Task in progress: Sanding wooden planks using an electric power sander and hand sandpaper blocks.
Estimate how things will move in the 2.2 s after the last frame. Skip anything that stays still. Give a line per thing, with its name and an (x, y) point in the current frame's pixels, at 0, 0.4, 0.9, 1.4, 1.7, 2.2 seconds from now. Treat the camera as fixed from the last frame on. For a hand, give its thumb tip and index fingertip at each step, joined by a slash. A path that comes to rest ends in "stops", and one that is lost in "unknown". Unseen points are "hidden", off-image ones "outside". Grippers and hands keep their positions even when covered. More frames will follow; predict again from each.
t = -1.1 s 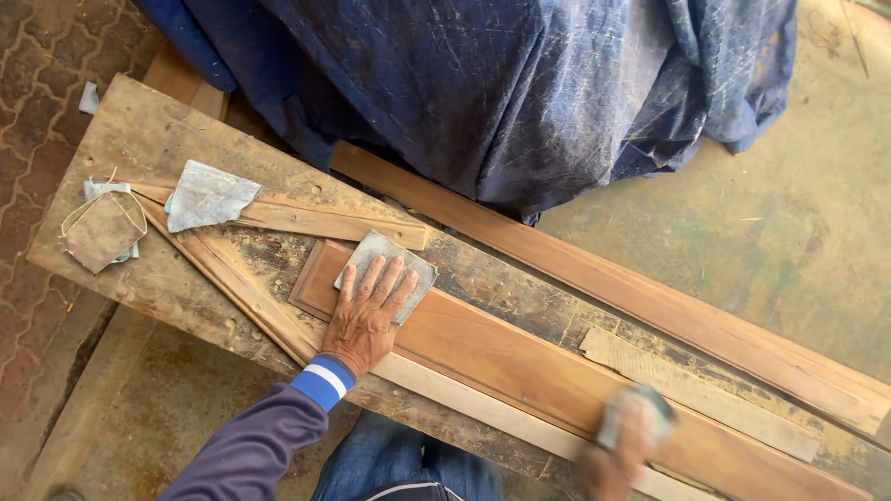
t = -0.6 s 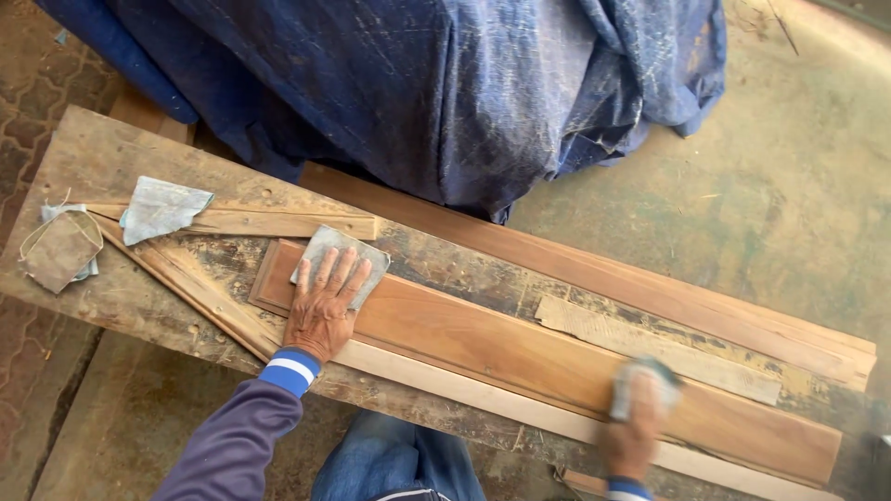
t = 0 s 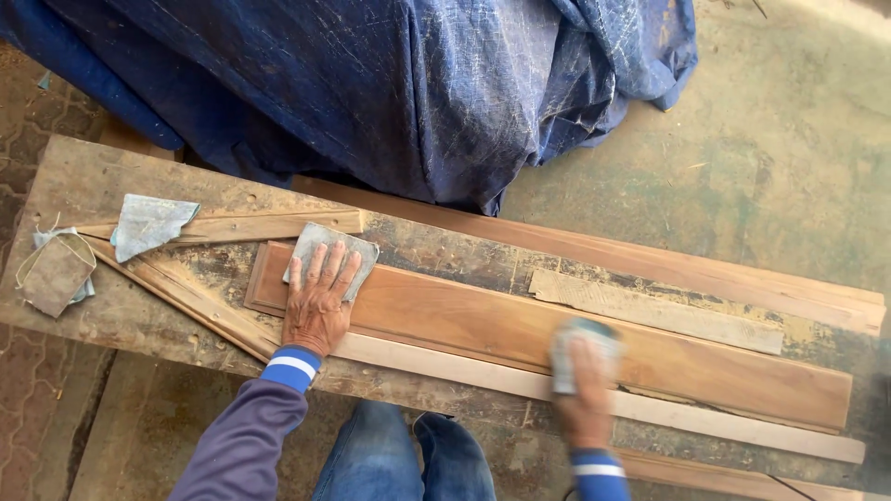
grey-green folded sanding pad: (585, 356) (425, 352) (461, 365) (527, 378) (457, 362) (733, 381)
square grey sandpaper pad: (331, 262) (334, 264) (335, 264) (337, 264) (336, 262) (530, 346)
left hand: (349, 297)/(357, 254) (354, 297)/(358, 255) (355, 299)/(357, 254) (356, 299)/(360, 256) (355, 299)/(360, 256) (534, 376)/(551, 338)
right hand: (564, 371)/(568, 342) (429, 378)/(429, 338) (441, 369)/(446, 351) (502, 381)/(504, 365) (459, 379)/(454, 350) (708, 404)/(719, 367)

